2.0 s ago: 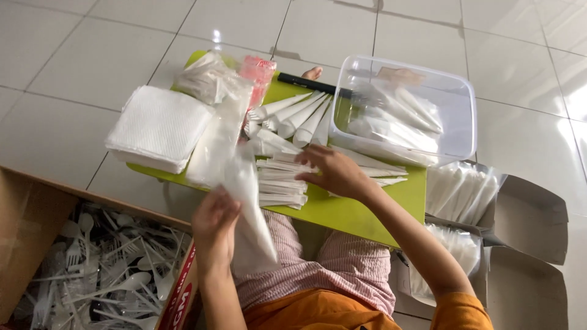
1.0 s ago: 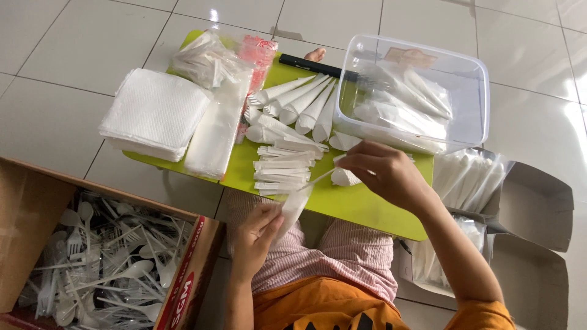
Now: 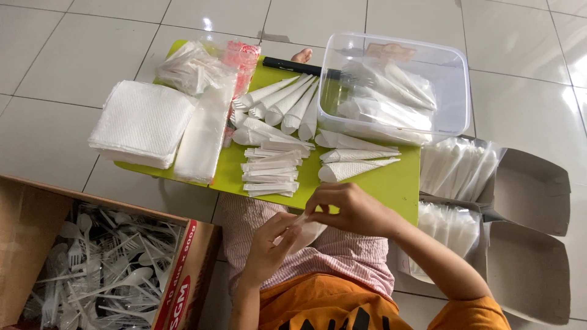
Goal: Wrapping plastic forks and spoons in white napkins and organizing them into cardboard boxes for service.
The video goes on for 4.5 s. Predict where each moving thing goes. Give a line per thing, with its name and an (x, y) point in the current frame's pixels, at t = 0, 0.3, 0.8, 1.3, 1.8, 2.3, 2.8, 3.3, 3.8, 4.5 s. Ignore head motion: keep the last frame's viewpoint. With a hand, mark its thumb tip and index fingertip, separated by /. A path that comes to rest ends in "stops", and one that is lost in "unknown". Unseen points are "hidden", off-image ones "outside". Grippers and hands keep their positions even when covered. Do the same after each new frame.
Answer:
bagged napkin-wrapped cutlery: (306, 230) (307, 235) (336, 238) (465, 217) (462, 148) (426, 151) hidden hidden hidden hidden
bagged napkin-wrapped cutlery: (408, 86) (408, 86) (408, 86) (408, 86) (408, 86) (408, 86) (408, 86) (408, 86) (379, 68) (228, 156)
left hand: (299, 231)/(308, 220) (309, 233)/(314, 222) (344, 240)/(346, 221) (486, 195)/(481, 190) (466, 131)/(477, 118) (414, 142)/(422, 141) (463, 140)/(484, 133) (356, 79)/(358, 65) (340, 107)/(346, 93) (231, 153)/(223, 167)
right hand: (311, 215)/(310, 213) (311, 222)/(311, 220) (340, 236)/(338, 235) (437, 237)/(457, 219) (427, 157)/(431, 156) (407, 176)/(409, 174) (418, 161)/(422, 166) (431, 86)/(438, 77) (392, 98)/(399, 83) (287, 194)/(275, 158)

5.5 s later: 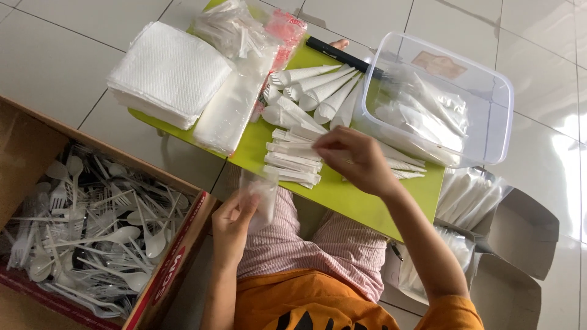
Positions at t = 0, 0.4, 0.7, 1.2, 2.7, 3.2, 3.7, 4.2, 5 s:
bagged napkin-wrapped cutlery: (260, 197) (293, 202) (307, 215) (327, 222) (416, 249) (403, 241) hidden hidden hidden
bagged napkin-wrapped cutlery: hidden hidden hidden hidden hidden hidden hidden (401, 92) (286, 169)
paper-wrapped toothpick: (301, 148) (317, 196) (323, 208) hidden hidden hidden hidden hidden hidden
left hand: (262, 196)/(263, 185) (289, 213)/(288, 193) (314, 220)/(317, 203) (338, 223)/(340, 212) (414, 275)/(417, 279) (404, 291)/(409, 284) (401, 73)/(410, 53) (401, 84)/(412, 55) (286, 167)/(277, 161)
right hand: (320, 154)/(315, 149) (337, 198)/(332, 193) (336, 212)/(336, 201) (348, 224)/(351, 215) (450, 257)/(449, 251) (417, 256)/(419, 254) (447, 106)/(465, 85) (411, 103)/(416, 85) (337, 153)/(336, 139)

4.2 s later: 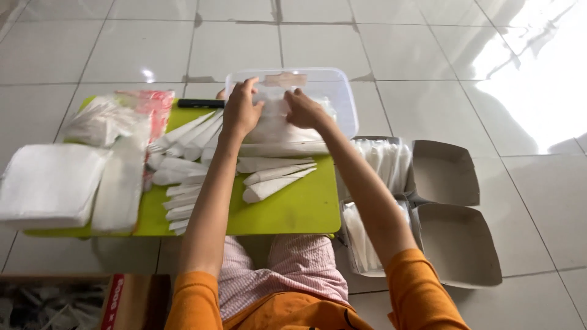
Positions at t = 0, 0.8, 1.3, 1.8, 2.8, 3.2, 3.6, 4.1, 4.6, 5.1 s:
bagged napkin-wrapped cutlery: (278, 108) (186, 228) (188, 213) (182, 208) (239, 195) (252, 198) (258, 210) (345, 198) (404, 158) (366, 151)
paper-wrapped toothpick: hidden hidden hidden hidden (233, 162) (240, 172) (243, 196) hidden hidden hidden
left hand: (262, 106)/(256, 82) (183, 226)/(177, 225) (186, 221)/(184, 219) (179, 216)/(175, 212) (244, 207)/(235, 192) (257, 211)/(250, 196) (267, 215)/(261, 193) (340, 203)/(324, 167) (406, 142)/(402, 136) (366, 182)/(365, 170)
right hand: (291, 113)/(287, 97) (238, 187)/(232, 177) (234, 182)/(230, 175) (262, 245)/(260, 241) (243, 160)/(244, 144) (254, 159)/(249, 151) (250, 185)/(251, 184) (360, 200)/(359, 162) (389, 171)/(395, 174) (363, 175)/(365, 172)

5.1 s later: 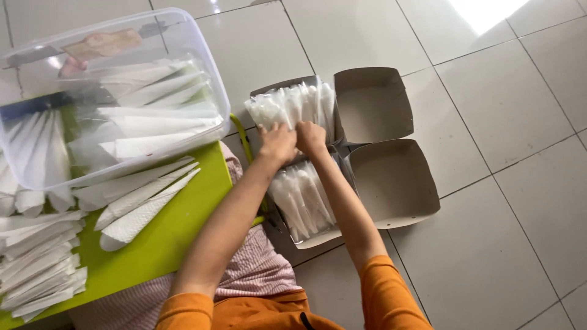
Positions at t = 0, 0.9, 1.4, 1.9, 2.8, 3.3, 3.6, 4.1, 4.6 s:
bagged napkin-wrapped cutlery: hidden (140, 112) (140, 109) outside (20, 325) (41, 315) (63, 306) (79, 297) (135, 270)
paper-wrapped toothpick: hidden hidden hidden hidden (9, 244) (6, 262) (4, 274) (66, 291) hidden
left hand: (298, 152)/(295, 138) (91, 170)/(81, 154) (85, 174)/(74, 152) outside (7, 318)/(20, 289) (33, 307)/(41, 280) (63, 305)/(68, 276) (91, 303)/(97, 272) (146, 278)/(154, 246)
right hand: (299, 138)/(301, 133) (175, 115)/(159, 97) (146, 98)/(141, 90) outside (12, 216)/(8, 215) (53, 202)/(35, 202) (6, 236)/(12, 240) (64, 258)/(57, 270) (132, 291)/(131, 271)

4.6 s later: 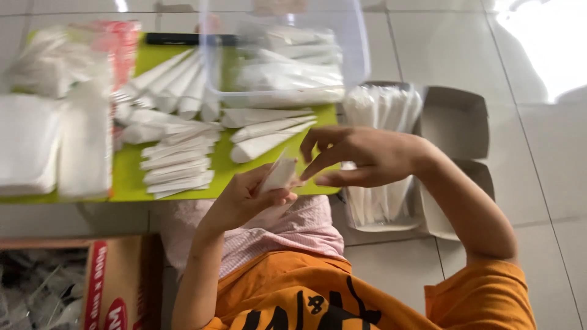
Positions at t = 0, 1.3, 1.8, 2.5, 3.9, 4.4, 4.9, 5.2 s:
bagged napkin-wrapped cutlery: (275, 188) (380, 195) hidden hidden hidden hidden hidden hidden
bagged napkin-wrapped cutlery: hidden hidden hidden (291, 63) (217, 213) (237, 212) (260, 207) (285, 200)
paper-wrapped toothpick: hidden hidden hidden hidden (206, 171) (241, 195) hidden hidden
left hand: (286, 196)/(291, 175) (380, 199)/(396, 184) (311, 82)/(304, 53) (278, 60)/(247, 23) (224, 204)/(217, 182) (249, 205)/(248, 191) (274, 212)/(272, 197) (297, 210)/(294, 193)
right hand: (317, 188)/(304, 178) (382, 216)/(389, 217) (333, 68)/(328, 52) (306, 49)/(302, 42) (225, 148)/(218, 152) (244, 183)/(234, 188) (273, 233)/(271, 209) (305, 217)/(302, 203)

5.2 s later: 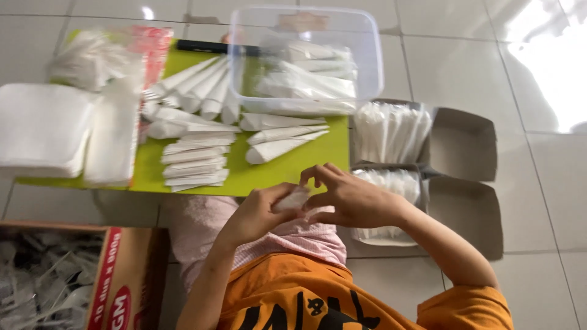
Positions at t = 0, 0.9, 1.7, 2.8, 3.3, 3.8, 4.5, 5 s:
bagged napkin-wrapped cutlery: (293, 204) (409, 190) (392, 199) hidden hidden hidden hidden hidden
bagged napkin-wrapped cutlery: hidden hidden hidden (297, 72) (300, 75) (194, 135) (199, 207) (224, 201)
left hand: (304, 214)/(301, 198) (412, 206)/(402, 188) (388, 206)/(404, 187) (296, 107)/(269, 75) (295, 106)/(266, 72) (183, 128)/(177, 115) (203, 190)/(195, 173) (233, 202)/(220, 171)
right hand: (311, 221)/(309, 207) (418, 190)/(424, 181) (392, 225)/(399, 223) (308, 75)/(307, 66) (314, 69)/(309, 66) (222, 119)/(221, 110) (234, 130)/(226, 131) (251, 120)/(242, 124)

